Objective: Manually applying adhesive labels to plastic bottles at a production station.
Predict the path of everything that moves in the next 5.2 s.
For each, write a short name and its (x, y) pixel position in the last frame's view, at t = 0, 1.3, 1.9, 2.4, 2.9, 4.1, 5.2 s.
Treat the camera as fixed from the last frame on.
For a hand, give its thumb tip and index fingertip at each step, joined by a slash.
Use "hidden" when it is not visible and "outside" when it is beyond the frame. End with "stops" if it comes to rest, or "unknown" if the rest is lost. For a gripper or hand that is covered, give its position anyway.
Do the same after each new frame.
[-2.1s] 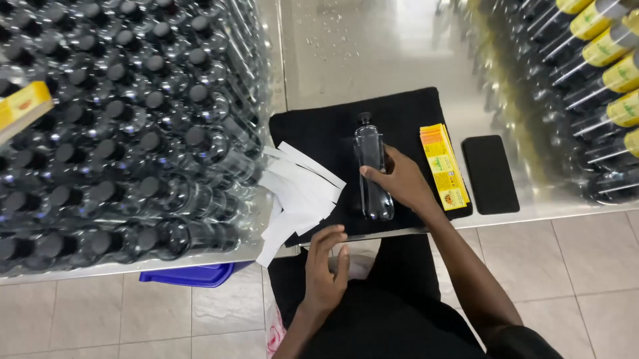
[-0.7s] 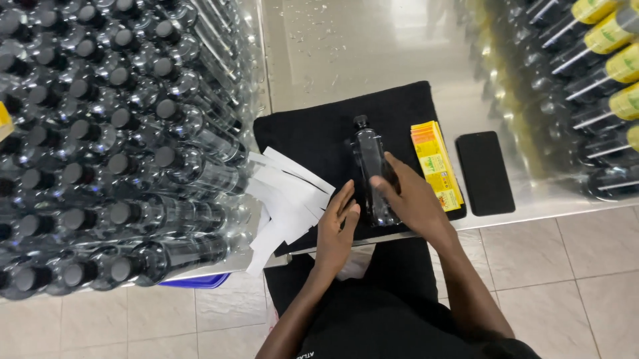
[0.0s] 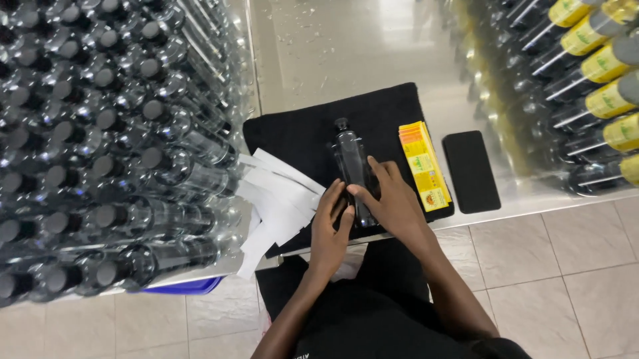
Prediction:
yellow adhesive label: (423, 168) (400, 198) (402, 213) (388, 214) (409, 220) (434, 189) (370, 192)
white label backing strip: hidden (397, 193) (406, 213) (397, 244) (404, 216) (287, 185) (278, 177)
left hand: (350, 206)/(342, 182) (372, 197)/(373, 189) (380, 210)/(375, 204) (376, 205)/(373, 185) (410, 291)/(408, 234) (275, 177)/(264, 163) (345, 196)/(345, 193)
right hand: (350, 187)/(369, 159) (387, 207)/(396, 189) (422, 203)/(424, 205) (436, 217)/(430, 201) (443, 231)/(438, 227) (471, 211)/(468, 205) (392, 185)/(391, 188)

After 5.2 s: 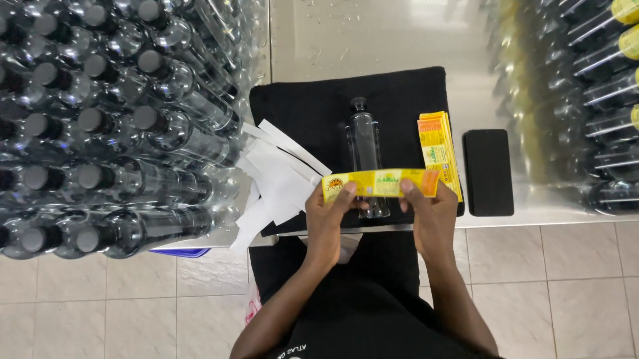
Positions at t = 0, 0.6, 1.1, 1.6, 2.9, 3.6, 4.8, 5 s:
clear plastic bottle with black cap: (366, 157) (366, 157) (366, 157) (366, 157) (367, 158) (417, 162) (364, 209) (372, 195)
yellow adhesive label: (380, 183) (373, 147) (371, 145) (371, 146) (370, 149) (406, 189) (389, 238) (392, 215)
left hand: (355, 186)/(354, 182) (350, 145)/(345, 135) (350, 143)/(345, 135) (350, 144)/(345, 135) (355, 150)/(351, 148) (390, 234)/(376, 216) (333, 203)/(349, 171) (350, 215)/(359, 154)
right hand: (406, 180)/(404, 183) (389, 142)/(395, 141) (388, 140)/(393, 138) (388, 142)/(394, 140) (375, 157)/(388, 155) (386, 218)/(400, 188) (356, 232)/(386, 203) (358, 233)/(382, 208)

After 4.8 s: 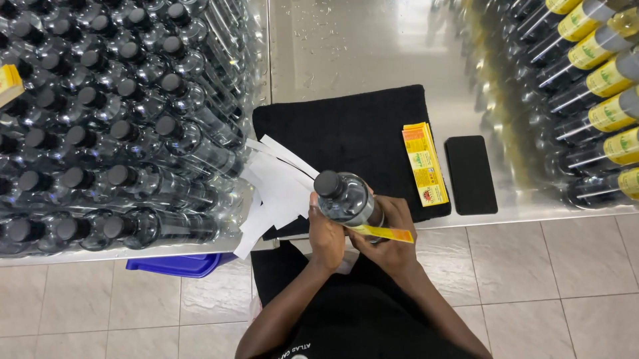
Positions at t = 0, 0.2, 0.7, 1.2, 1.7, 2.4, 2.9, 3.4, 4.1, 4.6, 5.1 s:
clear plastic bottle with black cap: (351, 204) (357, 189) (353, 191) (359, 194) (365, 191) (365, 190) (379, 185) (482, 40) outside hidden hidden
yellow adhesive label: (375, 230) (376, 207) (362, 198) (365, 203) (367, 202) (369, 200) (370, 201) (473, 55) hidden hidden hidden
left hand: (323, 197)/(337, 171) (334, 200)/(344, 154) (383, 201)/(357, 164) (392, 210)/(369, 172) (399, 210)/(375, 175) (403, 210)/(381, 181) (393, 201)/(360, 157) (379, 202)/(358, 166) (356, 192)/(346, 178) (353, 188)/(345, 179) (354, 185)/(348, 171)
right hand: (347, 228)/(373, 200) (349, 228)/(370, 206) (359, 234)/(354, 208) (352, 237)/(369, 211) (360, 234)/(383, 212) (362, 227)/(392, 206) (361, 224)/(391, 189) (450, 71)/(470, 61) outside unknown

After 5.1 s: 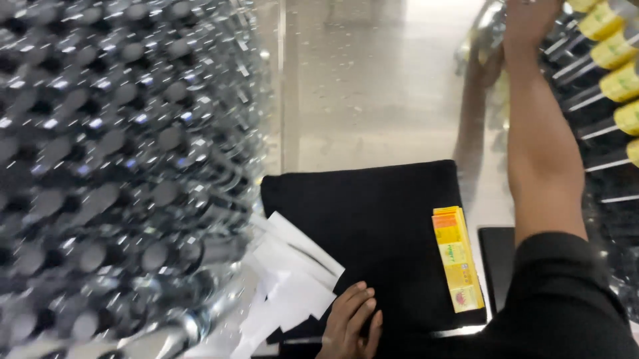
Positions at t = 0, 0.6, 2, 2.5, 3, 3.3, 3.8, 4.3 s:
clear plastic bottle with black cap: (184, 206) outside (400, 346) (394, 342) stops
yellow adhesive label: (456, 260) (456, 260) (456, 260) (453, 259) (426, 299) (424, 332) (428, 346) (415, 325)
white label backing strip: hidden hidden hidden hidden (429, 313) (429, 356) outside (437, 349)
left hand: (379, 315)/(374, 300) outside (371, 323)/(355, 283) (375, 323)/(361, 285) (391, 348)/(379, 300) (394, 345)/(391, 324) outside/(402, 341) (388, 345)/(375, 327)

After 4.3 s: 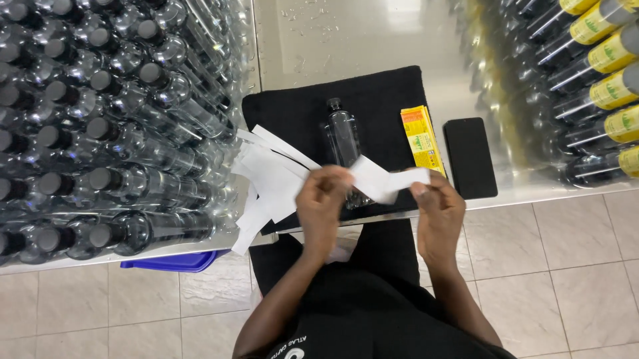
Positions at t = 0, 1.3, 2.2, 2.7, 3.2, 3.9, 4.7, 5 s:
yellow adhesive label: (379, 182) (408, 208) (404, 181) (414, 170) (349, 172) (357, 181) (348, 139) (348, 136)
white label backing strip: (391, 181) (403, 208) (291, 158) (271, 160) stops
left hand: (350, 179)/(341, 171) (412, 241)/(404, 201) (241, 145)/(248, 134) (362, 195)/(355, 168) (342, 171)/(335, 147) (345, 201)/(334, 190) (326, 143)/(321, 132) (327, 142)/(323, 133)
right hand: (412, 184)/(415, 194) (420, 210)/(417, 206) (468, 201)/(464, 195) (446, 168)/(442, 162) (397, 179)/(397, 158) (375, 178)/(379, 176) (369, 133)/(372, 142) (368, 129)/(370, 136)

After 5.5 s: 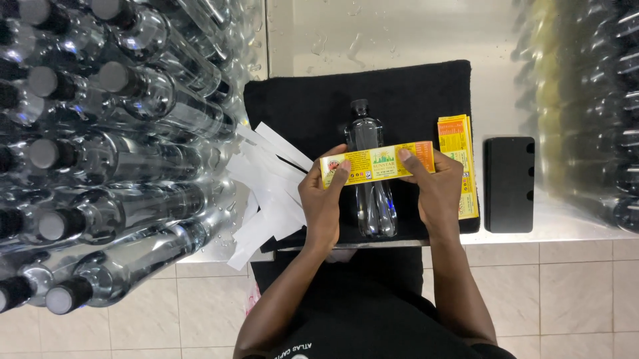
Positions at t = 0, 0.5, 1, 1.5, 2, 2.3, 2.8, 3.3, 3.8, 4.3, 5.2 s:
clear plastic bottle with black cap: (370, 172) (370, 172) (372, 175) (404, 213) (442, 218) (432, 242) (391, 243) (382, 261) (385, 260) (377, 268) (398, 244)
yellow adhesive label: (377, 164) (377, 163) (375, 164) (396, 196) (418, 216) (416, 243) (392, 247) (387, 241) (389, 254) (379, 255) hidden
left hand: (350, 165)/(344, 148) (350, 163)/(343, 148) (355, 164)/(343, 146) (386, 205)/(366, 206) (387, 268)/(367, 255) (391, 272)/(396, 246) (346, 238)/(384, 194) (401, 268)/(339, 181) (420, 280)/(381, 201) (417, 269)/(396, 222) (459, 257)/(387, 206)
right hand: (399, 152)/(401, 154) (399, 152)/(401, 154) (386, 157)/(390, 160) (419, 208)/(401, 186) (393, 252)/(403, 209) (372, 244)/(419, 209) (355, 259)/(398, 223) (381, 305)/(383, 231) (366, 281)/(397, 227) (372, 279)/(408, 237) (384, 238)/(418, 212)

